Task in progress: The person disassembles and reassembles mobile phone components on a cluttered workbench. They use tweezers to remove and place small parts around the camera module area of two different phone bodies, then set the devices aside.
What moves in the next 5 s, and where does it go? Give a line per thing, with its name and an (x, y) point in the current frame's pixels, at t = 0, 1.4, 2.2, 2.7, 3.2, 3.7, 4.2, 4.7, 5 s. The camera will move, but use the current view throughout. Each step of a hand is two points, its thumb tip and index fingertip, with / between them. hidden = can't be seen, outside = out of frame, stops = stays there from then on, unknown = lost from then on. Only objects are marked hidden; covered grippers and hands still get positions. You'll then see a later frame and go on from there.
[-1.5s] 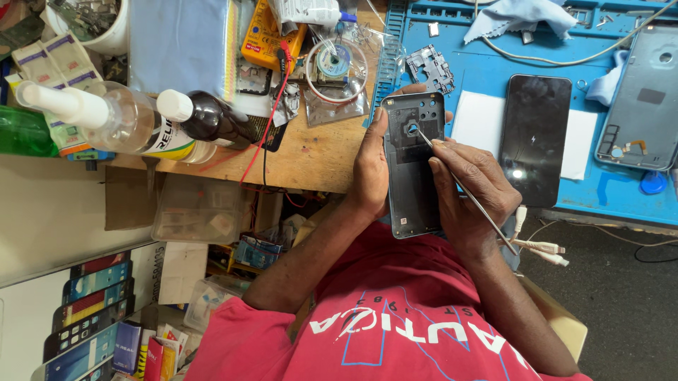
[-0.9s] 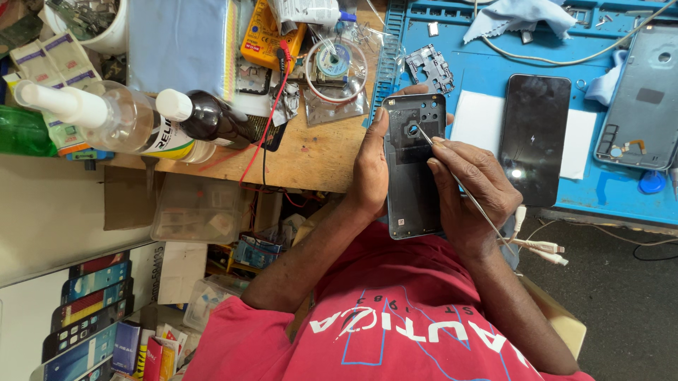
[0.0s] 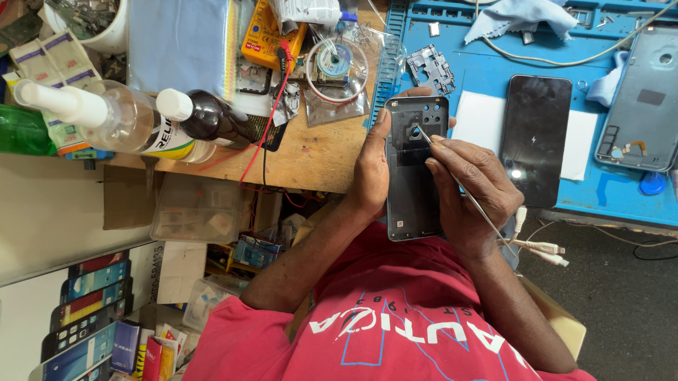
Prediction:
black phone back cover: (416, 168) (413, 170) (413, 167) (401, 172) (417, 171) (389, 169) (385, 142) (391, 164) (425, 174)
metal tweezers: (468, 192) (453, 204) (475, 208) (479, 182) (493, 191) (475, 197) (486, 174) (498, 171) (526, 174)
left hand: (378, 111)/(425, 95) (376, 111)/(422, 97) (376, 112)/(419, 94) (367, 120)/(406, 97) (380, 123)/(419, 97) (364, 96)/(388, 74) (397, 40)/(412, 23) (378, 86)/(402, 67) (395, 126)/(431, 109)
right hand: (428, 160)/(435, 146) (413, 177)/(420, 163) (435, 180)/(448, 159) (459, 169)/(454, 147) (476, 171)/(470, 132) (445, 173)/(459, 148) (462, 167)/(464, 150) (466, 156)/(467, 146) (491, 155)/(496, 150)

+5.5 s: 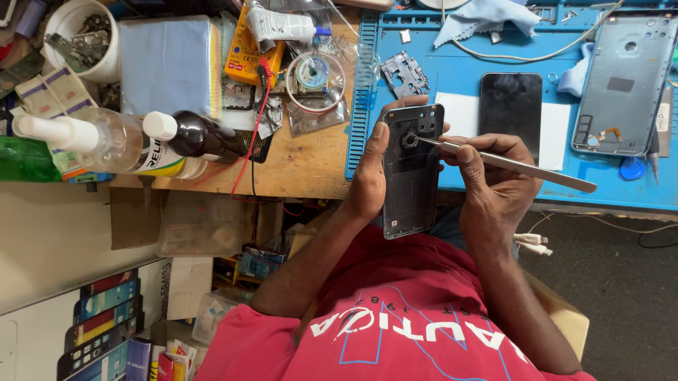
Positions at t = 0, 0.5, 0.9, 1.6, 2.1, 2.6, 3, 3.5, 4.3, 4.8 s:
black phone back cover: (411, 171) (413, 172) (412, 171) (413, 172) (413, 173) (413, 171) (412, 170) (409, 168) (365, 132) (365, 132)
metal tweezers: (506, 163) (505, 160) (505, 159) (503, 160) (506, 156) (505, 157) (503, 158) (502, 158) outside outside
small thin ring: hidden hidden hidden hidden hidden hidden (411, 148) (409, 145) outside (667, 69)
left hand: (376, 124)/(418, 106) (381, 124)/(421, 107) (382, 124)/(421, 106) (381, 126)/(422, 109) (383, 125)/(424, 108) (382, 124)/(423, 108) (378, 119)/(421, 105) (372, 111)/(419, 99) (359, 83)/(353, 41) (572, 80)/(589, 46)
right hand: (463, 149)/(471, 144) (457, 146)/(464, 141) (460, 145)/(466, 135) (456, 149)/(464, 138) (460, 145)/(463, 138) (455, 147)/(461, 142) (454, 149)/(460, 144) (451, 150)/(457, 146) outside outside

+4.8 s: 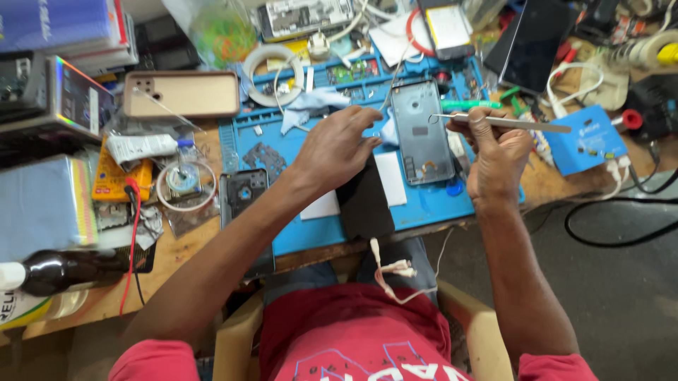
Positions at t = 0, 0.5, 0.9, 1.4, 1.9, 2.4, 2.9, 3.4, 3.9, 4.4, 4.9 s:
metal tweezers: (503, 123) (484, 96) (479, 91) (475, 84) (475, 83) (476, 82) (480, 74) (481, 88) (478, 93) (479, 90) (447, 115)
small thin ring: (433, 119) (417, 100) (415, 97) stops
left hand: (378, 140)/(379, 115) (396, 103)/(399, 88) (392, 107)/(398, 85) (393, 103)/(403, 82) (392, 94)/(405, 83) (384, 91)/(402, 82) (383, 93)/(402, 83) (386, 94)/(403, 81) (382, 98)/(403, 91) (379, 99)/(409, 87) (365, 73)/(353, 86)
right hand: (473, 109)/(471, 110) (446, 91)/(450, 86) (445, 87)/(449, 84) (443, 83)/(449, 79) (442, 83)/(447, 78) (442, 82)/(447, 79) (455, 72)/(455, 75) (447, 81)/(453, 84) (442, 88)/(447, 87) (445, 84)/(449, 84) (398, 159)/(434, 110)

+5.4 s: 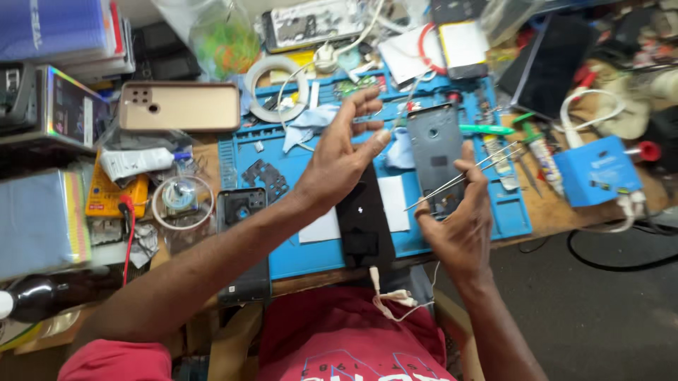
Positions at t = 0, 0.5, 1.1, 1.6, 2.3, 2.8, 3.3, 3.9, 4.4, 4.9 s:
blue-grey phone back cover: (438, 157) (442, 217) (440, 245) (441, 251) (436, 257) (422, 257) (271, 207) (300, 237) stops
metal tweezers: (464, 177) (510, 237) (486, 237) (484, 242) (480, 254) (491, 256) (420, 246) (377, 216) (424, 249) (440, 282)
black smartphone: (362, 214) (362, 214) (362, 214) (362, 214) (362, 214) (362, 214) (362, 214) (360, 214) (369, 230) (368, 258)
white multi-head charging cable: (390, 300) (390, 300) (390, 300) (390, 300) (390, 300) (390, 300) (390, 300) (390, 300) (419, 330) (409, 342)
small thin ring: (433, 132) (441, 183) hidden hidden hidden hidden hidden hidden hidden hidden
left hand: (388, 135)/(377, 91) (423, 184)/(436, 167) (425, 215)/(438, 209) (429, 220)/(442, 209) (440, 229)/(439, 218) (428, 232)/(423, 220) (246, 178)/(247, 159) (304, 245)/(292, 195) (334, 253)/(306, 201) (355, 252)/(356, 232)
right hand: (421, 201)/(459, 160) (474, 225)/(517, 206) (450, 228)/(484, 199) (451, 229)/(483, 204) (449, 237)/(479, 213) (468, 235)/(480, 214) (380, 271)/(412, 232) (347, 257)/(379, 195) (384, 263)/(419, 233) (403, 280)/(426, 264)

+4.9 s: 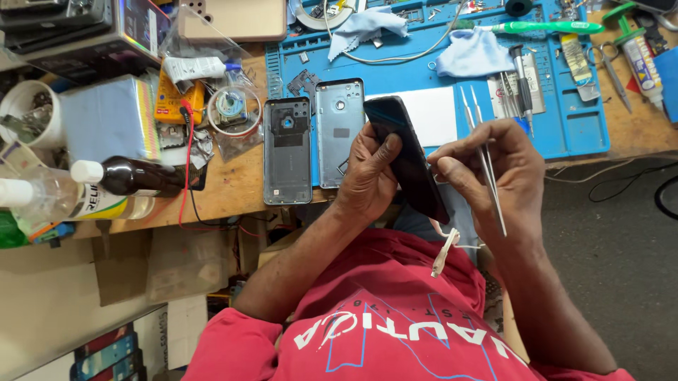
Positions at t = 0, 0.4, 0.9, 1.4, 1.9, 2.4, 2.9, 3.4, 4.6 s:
metal tweezers: (484, 161) (481, 165) (512, 176) (513, 264) (516, 257) (545, 229) (547, 190) (594, 172) (596, 66)
black smartphone: (408, 159) (413, 173) (423, 159) (437, 211) (442, 219) (450, 182) (463, 157) (513, 113) (421, 89)
white multi-head charging cable: (445, 249) (445, 252) (444, 248) (539, 201) (535, 211) (490, 248) (486, 260) (496, 225) (441, 200)
left hand: (394, 139)/(396, 122) (401, 153)/(402, 135) (412, 138)/(417, 122) (419, 200)/(416, 173) (417, 215)/(413, 200) (433, 188)/(431, 168) (443, 153)/(450, 136) (484, 169)/(497, 150) (409, 142)/(418, 126)
right hand: (443, 162)/(470, 143) (437, 175)/(464, 148) (465, 178)/(493, 157) (477, 241)/(503, 259) (476, 255)/(488, 267) (493, 207)/(528, 204) (497, 187)/(530, 177) (543, 147)/(586, 131) (548, 73)/(581, 56)

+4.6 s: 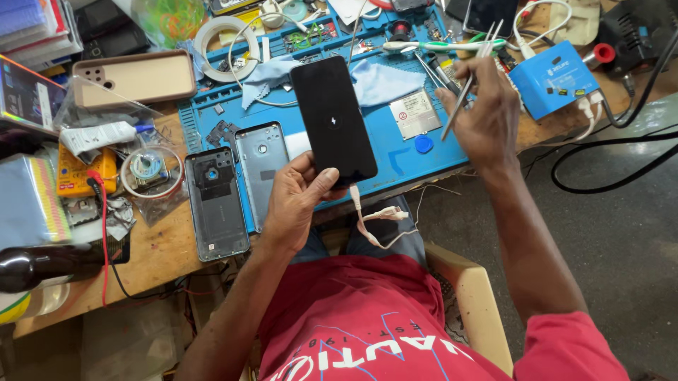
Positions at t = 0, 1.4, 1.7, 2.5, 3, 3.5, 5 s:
black phone back cover: (217, 203) (217, 203) (217, 203) (217, 203) (217, 203) (217, 203) (238, 205)
metal tweezers: (469, 83) (441, 139) (513, 139) (573, 182) (508, 209) (375, 187) (342, 182)
black smartphone: (334, 122) (295, 138) (391, 118) (413, 112) stops
white multi-head charging cable: (375, 218) (353, 230) (425, 211) (453, 185) stops
light blue cloth: (383, 84) (405, 114) (435, 108) stops
left hand: (334, 171)/(339, 155) (302, 189)/(305, 170) (388, 160)/(395, 146) (400, 153)/(393, 135) (232, 181)/(210, 155) (216, 200)/(192, 165) (210, 194)/(190, 166)
right hand: (437, 92)/(457, 76) (432, 135)/(433, 120) (480, 132)/(499, 130) (547, 170)/(561, 170) (537, 228)/(500, 189) (354, 180)/(357, 158) (308, 170)/(315, 151)

